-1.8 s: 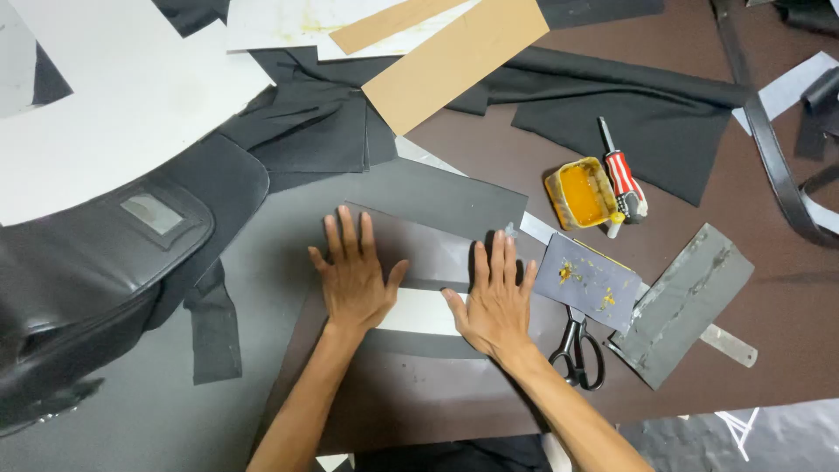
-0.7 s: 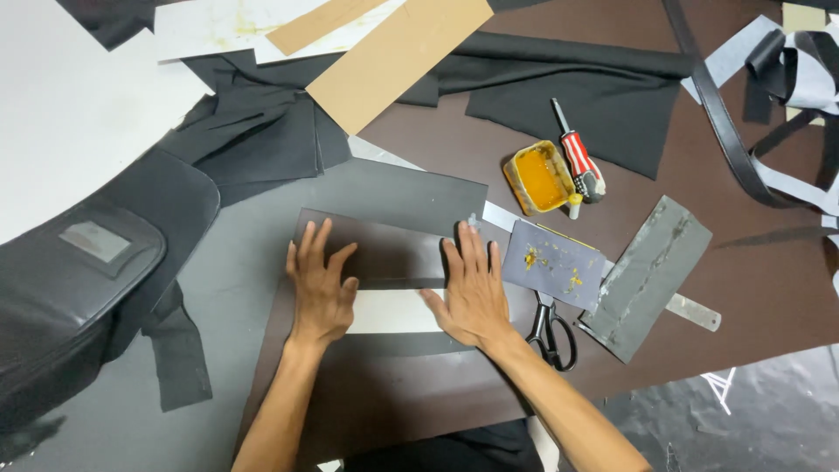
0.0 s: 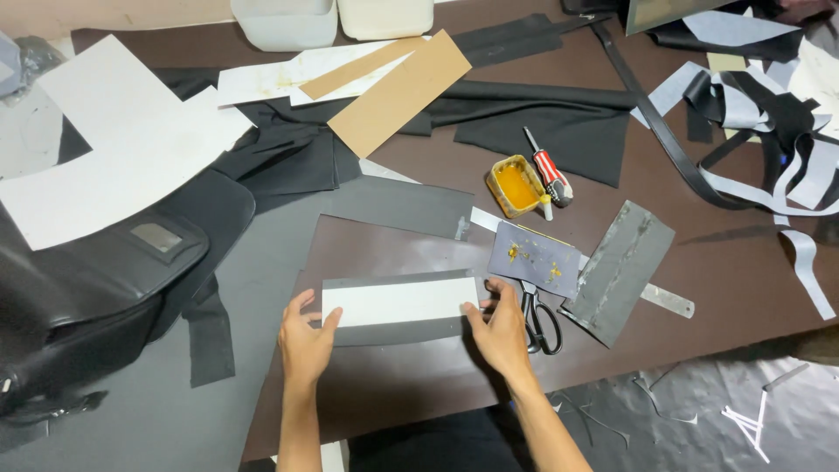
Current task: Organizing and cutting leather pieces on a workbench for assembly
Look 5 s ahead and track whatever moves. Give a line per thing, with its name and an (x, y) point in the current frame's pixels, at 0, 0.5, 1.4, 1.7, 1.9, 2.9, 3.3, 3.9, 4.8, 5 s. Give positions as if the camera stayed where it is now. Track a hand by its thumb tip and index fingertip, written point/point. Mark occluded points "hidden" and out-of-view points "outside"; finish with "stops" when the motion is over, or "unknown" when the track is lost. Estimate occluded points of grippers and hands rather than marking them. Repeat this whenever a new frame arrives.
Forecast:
dark leather panel with white strip: (399, 305) (400, 330) (366, 401) (354, 398) (352, 398) (352, 389) stops
black-handled scissors: (531, 299) (531, 299) (531, 299) (531, 296) (529, 312) (472, 408) (471, 404) (472, 406) (472, 403) (467, 399)
glue-stained blue-gray card: (535, 260) (535, 260) (535, 260) (535, 260) (533, 260) (519, 278) stops
left hand: (336, 311)/(311, 291) (308, 347)/(319, 335) (387, 363)/(387, 344) (366, 367)/(355, 322) (370, 363)/(353, 321) (397, 361)/(373, 318) (397, 361)/(374, 318) (397, 361)/(375, 318) (410, 377)/(391, 328) (407, 367)/(384, 324)
right hand: (468, 304)/(490, 284) (477, 312)/(479, 313) (480, 313)/(473, 319) (525, 331)/(543, 317) (538, 348)/(535, 338) outside/(486, 452) (485, 470)/(491, 448) (486, 468)/(500, 457) (474, 453)/(502, 449) (479, 461)/(485, 446)

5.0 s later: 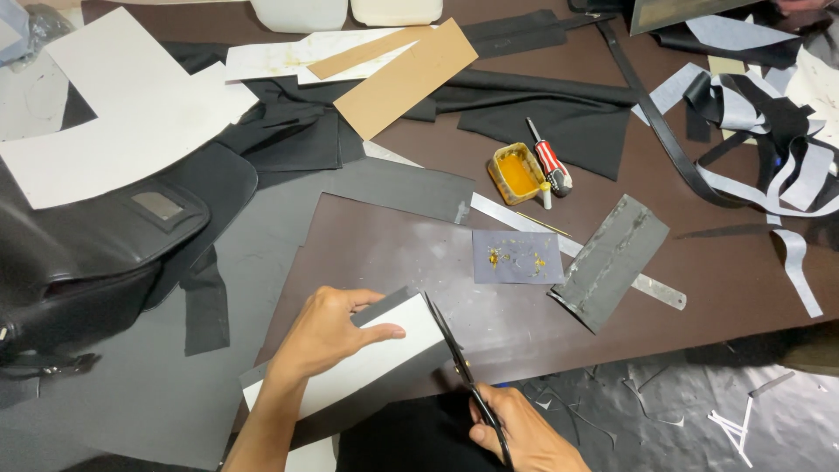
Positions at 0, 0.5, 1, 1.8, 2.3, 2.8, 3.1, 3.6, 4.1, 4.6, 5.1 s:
dark leather panel with white strip: (349, 364) (351, 367) (360, 372) (350, 359) (350, 360) (354, 363) (364, 357) (369, 358) (379, 360) (366, 374) (411, 352)
black-handled scissors: (461, 366) (462, 368) (470, 369) (467, 328) (471, 327) (471, 327) (471, 327) (471, 327) (471, 327) (484, 309) (508, 310)
glue-streaked gray leather rectangle: (610, 264) (610, 264) (610, 264) (610, 264) (610, 264) (610, 264) (609, 259) (646, 263) hidden hidden hidden
left hand: (403, 337)/(381, 298) (408, 342)/(388, 300) (419, 350)/(401, 309) (363, 307)/(370, 293) (355, 311)/(356, 300) (351, 310)/(353, 305) (371, 319)/(369, 295) (375, 322)/(378, 303) (388, 321)/(380, 299) (373, 339)/(367, 316) (374, 366)/(366, 336)
right hand: (470, 429)/(476, 420) (468, 425)/(483, 421) (460, 413)/(481, 418) (490, 365)/(498, 340) (451, 311)/(450, 312) (523, 335)/(517, 340) (583, 315)/(635, 294) (625, 313)/(636, 315) (623, 382)/(616, 393) (493, 313)/(490, 300) (469, 318)/(469, 327)

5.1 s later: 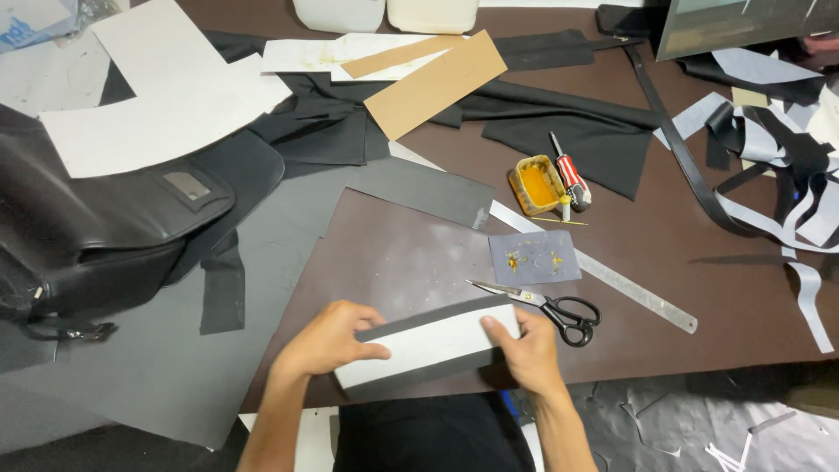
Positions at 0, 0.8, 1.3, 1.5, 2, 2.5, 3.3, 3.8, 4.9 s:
dark leather panel with white strip: (427, 347) (428, 313) (427, 358) (392, 329) (344, 271) (350, 237) (355, 235) (362, 232) (377, 240)
black-handled scissors: (540, 300) (540, 300) (540, 300) (540, 300) (531, 319) (441, 382) (426, 379) (425, 377) (431, 368)
left hand: (392, 358)/(384, 329) (360, 299)/(361, 289) (429, 359)/(436, 314) (385, 319)/(347, 257) (351, 291)/(326, 240) (362, 258)/(335, 214) (367, 253)/(343, 209) (371, 250)/(351, 205) (385, 257)/(369, 214)
right hand: (486, 319)/(486, 328) (490, 329)/(491, 315) (464, 309)/(475, 304) (552, 283)/(555, 276) (559, 351)/(558, 326) (452, 414)/(441, 426) (428, 425)/(433, 426) (425, 423)/(434, 427) (421, 409)/(445, 428)

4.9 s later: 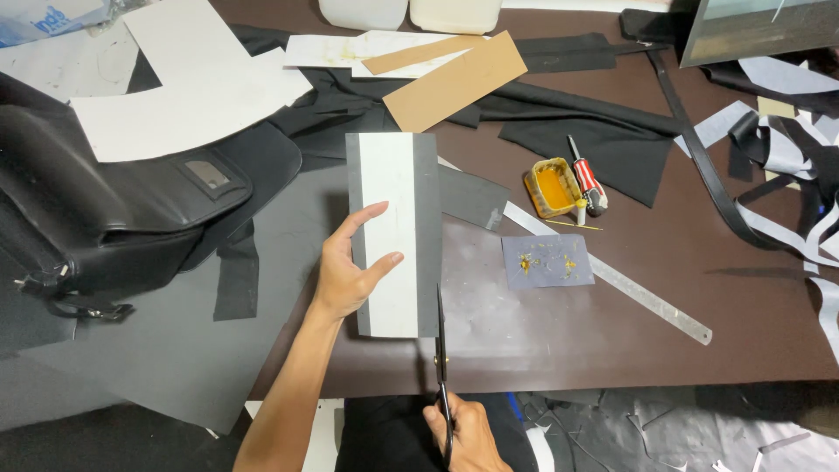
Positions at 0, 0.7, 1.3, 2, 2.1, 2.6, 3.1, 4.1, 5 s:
dark leather panel with white strip: (393, 235) (405, 251) (418, 268) (429, 290) (430, 294) (434, 305) (436, 316) (404, 320) (392, 300)
black-handled scissors: (442, 363) (450, 357) (456, 350) (466, 342) (467, 341) (471, 334) (476, 331) (527, 300) (742, 413)
long thin leather offcut: hidden hidden hidden hidden hidden hidden hidden (475, 329) (662, 442)
left hand: (400, 252)/(386, 209) (411, 268)/(400, 223) (420, 286)/(412, 241) (431, 307)/(425, 261) (431, 310)/(427, 265) (435, 320)/(430, 275) (436, 331)/(434, 285) (399, 319)/(399, 282) (388, 304)/(366, 260)
right hand: (426, 406)/(449, 427) (430, 394)/(458, 421) (433, 389)/(451, 413) (442, 378)/(454, 408) (443, 377)/(455, 406) (447, 371)/(463, 399) (450, 365)/(459, 397) (491, 332)/(507, 351) (697, 417)/(710, 434)

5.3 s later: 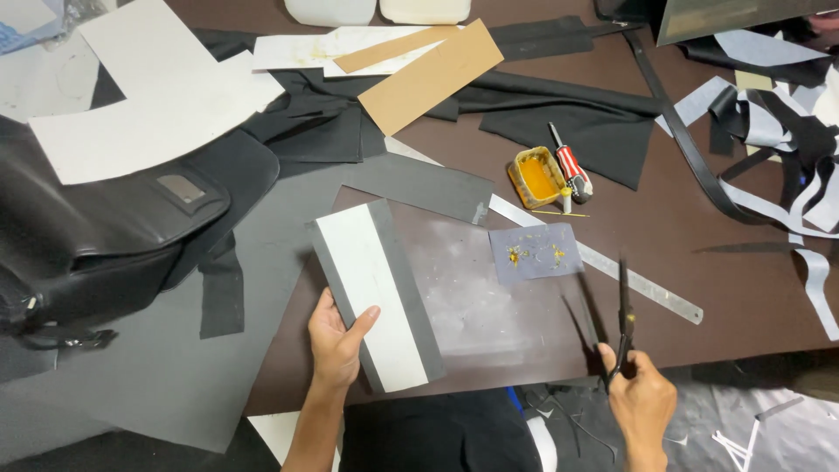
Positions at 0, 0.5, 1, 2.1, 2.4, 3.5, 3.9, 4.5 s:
dark leather panel with white strip: (375, 296) (379, 301) (407, 303) (417, 344) (421, 335) (415, 308) (420, 299) (417, 292)
black-handled scissors: (625, 325) (754, 402) (668, 319) (638, 277) stops
left hand: (376, 309)/(355, 277) (379, 312)/(364, 283) (363, 290)/(396, 281) (351, 328)/(343, 325) (348, 318)/(318, 345) (344, 313)/(345, 316) (345, 312)/(347, 304) (351, 304)/(333, 288)
right hand: (603, 351)/(622, 368) (702, 409)/(710, 446) (642, 342)/(661, 362) (500, 324)/(541, 346) (499, 322)/(519, 346) (483, 312)/(487, 318) (494, 310)/(492, 309) (488, 302)/(493, 298)

